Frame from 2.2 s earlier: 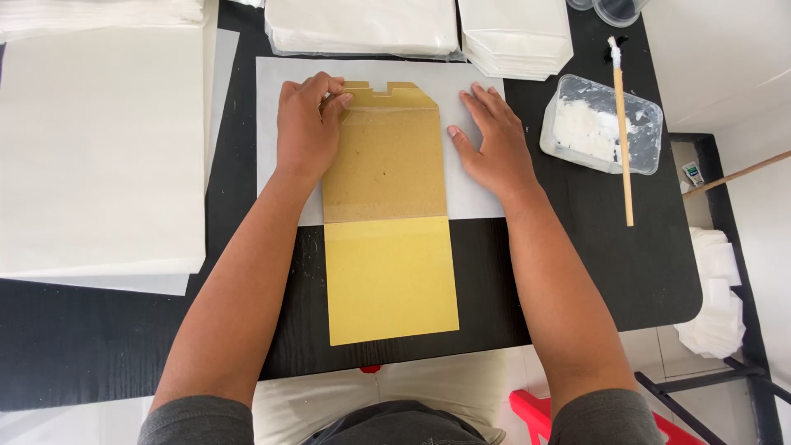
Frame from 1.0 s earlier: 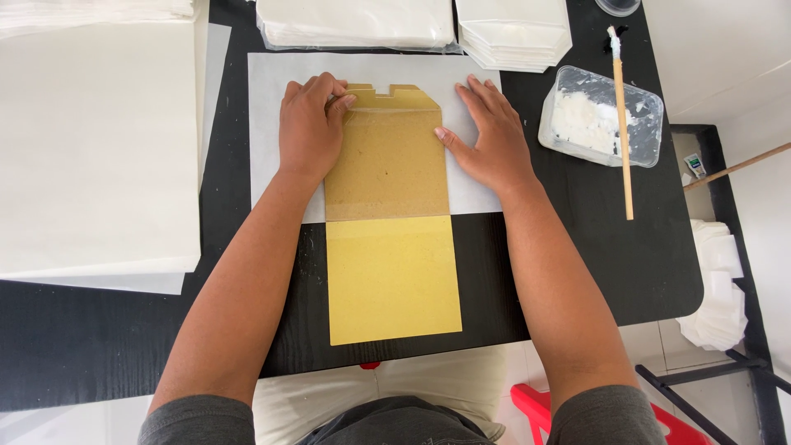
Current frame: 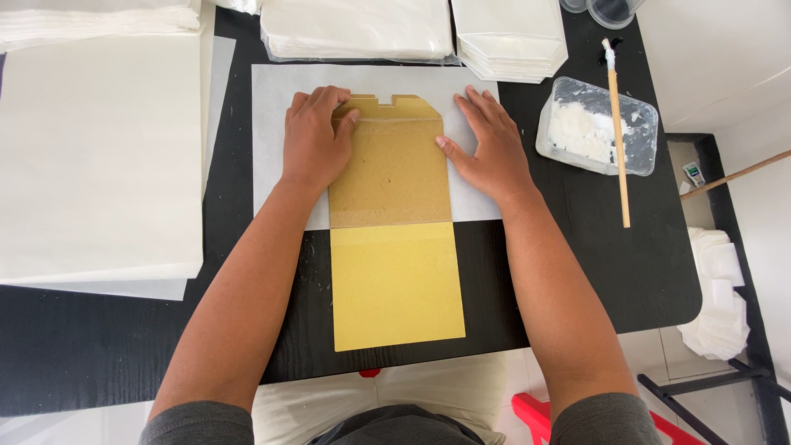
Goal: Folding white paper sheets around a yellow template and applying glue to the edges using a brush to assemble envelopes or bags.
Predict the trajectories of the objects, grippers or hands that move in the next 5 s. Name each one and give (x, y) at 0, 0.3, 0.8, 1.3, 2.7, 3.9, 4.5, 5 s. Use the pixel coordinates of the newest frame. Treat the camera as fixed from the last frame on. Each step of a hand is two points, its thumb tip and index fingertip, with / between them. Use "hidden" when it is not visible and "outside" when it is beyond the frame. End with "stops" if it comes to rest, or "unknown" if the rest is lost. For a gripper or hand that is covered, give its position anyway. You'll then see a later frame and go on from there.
white paper sheet: (377, 146) (377, 146) (375, 143) (364, 142) (340, 146) (364, 158) stops
left hand: (354, 111)/(348, 110) (403, 169)/(393, 114) (403, 164)/(388, 116) (401, 165)/(387, 117) (391, 146)/(387, 121) (419, 199)/(452, 178) (467, 140)/(457, 88) (461, 201)/(465, 159)
right hand: (437, 139)/(455, 99) (439, 138)/(458, 98) (454, 128)/(471, 97) (473, 147)/(493, 84) (404, 160)/(391, 150) (445, 259)/(454, 217) stops

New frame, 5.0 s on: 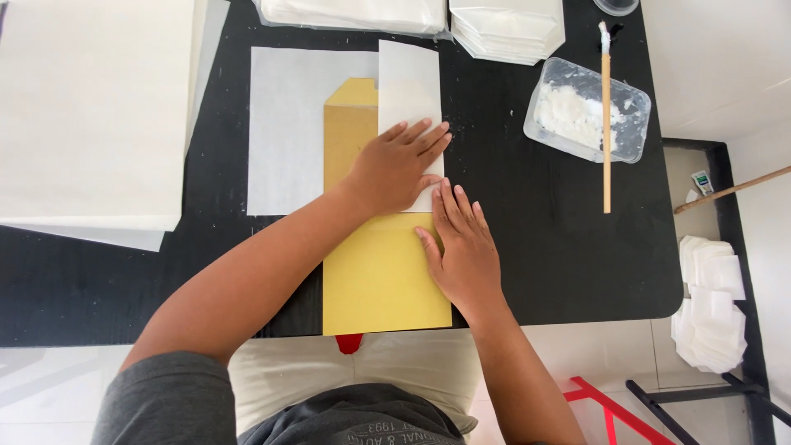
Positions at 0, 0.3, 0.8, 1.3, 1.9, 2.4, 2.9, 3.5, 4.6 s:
left hand: (440, 178)/(448, 136) (454, 115)/(443, 64) (417, 202)/(438, 170) (458, 117)/(449, 64) (422, 202)/(435, 157) (417, 206)/(428, 161) (415, 207)/(425, 164) (416, 204)/(423, 157) (344, 135)/(326, 140)

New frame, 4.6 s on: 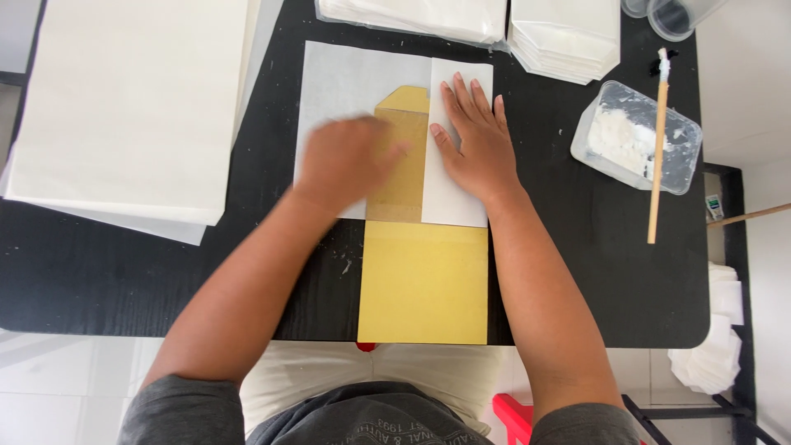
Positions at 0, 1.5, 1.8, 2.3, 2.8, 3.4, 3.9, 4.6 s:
white paper sheet: (394, 136) (392, 133) (395, 133) (399, 135) (427, 139) (432, 138) stops
left hand: (402, 143)/(380, 145) (321, 102)/(289, 118) (318, 83)/(293, 117) (348, 118)/(305, 130) (375, 92)/(345, 122) (422, 130)/(414, 152) (426, 124)/(419, 148) (437, 174)/(435, 136)

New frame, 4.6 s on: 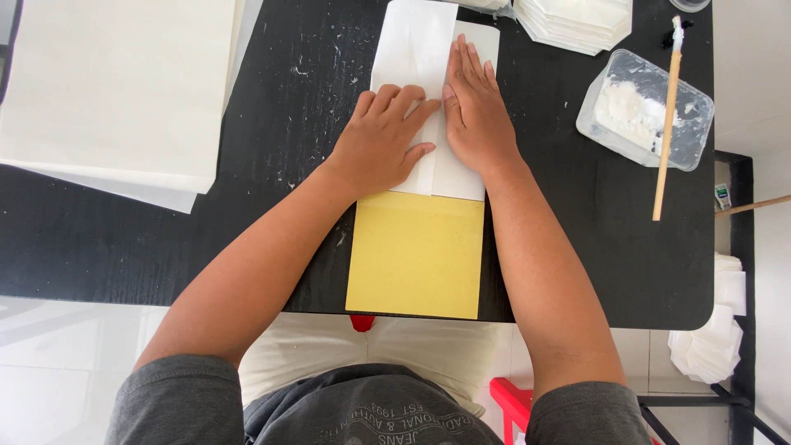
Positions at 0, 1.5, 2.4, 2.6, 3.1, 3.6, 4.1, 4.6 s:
left hand: (434, 144)/(433, 103) (427, 140)/(423, 92) (428, 139)/(424, 86) (427, 142)/(430, 91) (425, 152)/(429, 110) (425, 157)/(433, 106) (428, 149)/(430, 98) (431, 149)/(431, 95)
right hand: (450, 87)/(450, 44) (351, 31)/(368, 2) (369, 50)/(378, 7) (419, 146)/(444, 110) (429, 226)/(457, 176) (435, 206)/(460, 160) (426, 203)/(440, 161) (422, 205)/(425, 164)

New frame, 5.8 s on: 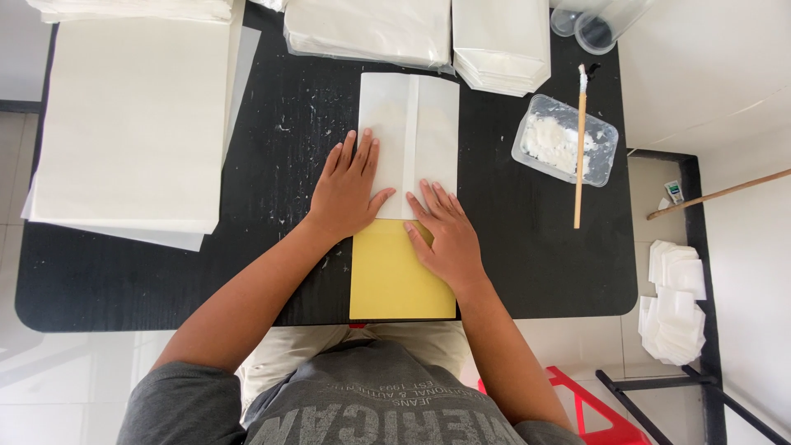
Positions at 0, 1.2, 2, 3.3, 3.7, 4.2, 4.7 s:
white paper sheet: (408, 146) (408, 146) (408, 146) (409, 141) (404, 138) (379, 135) (379, 135)
left hand: (396, 191)/(377, 142) (405, 133)/(385, 92) (402, 183)/(378, 141) (404, 149)/(401, 106) (361, 141)/(378, 127) (322, 145)/(312, 112) (429, 174)/(433, 135)
right hand: (407, 226)/(405, 196) (418, 205)/(415, 195) (417, 133)/(412, 102) (419, 122)/(419, 92) (410, 125)/(412, 96) (405, 129)/(410, 94) (448, 107)/(431, 96)

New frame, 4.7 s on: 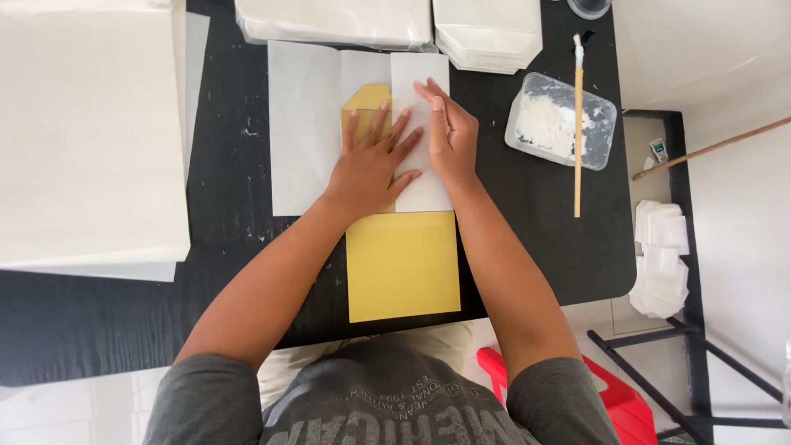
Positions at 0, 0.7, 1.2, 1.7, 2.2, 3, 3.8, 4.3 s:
wooden glue brush: (578, 126) (574, 117) (591, 127) (712, 140) (667, 126) (693, 153) (691, 161) (648, 149)
right hand: (438, 102)/(416, 88) (559, 145)/(559, 143) (606, 149)/(581, 124) (681, 127)/(670, 125) (644, 121)/(651, 100) (654, 143)/(676, 125) (664, 145)/(685, 133) (642, 142)/(661, 120)

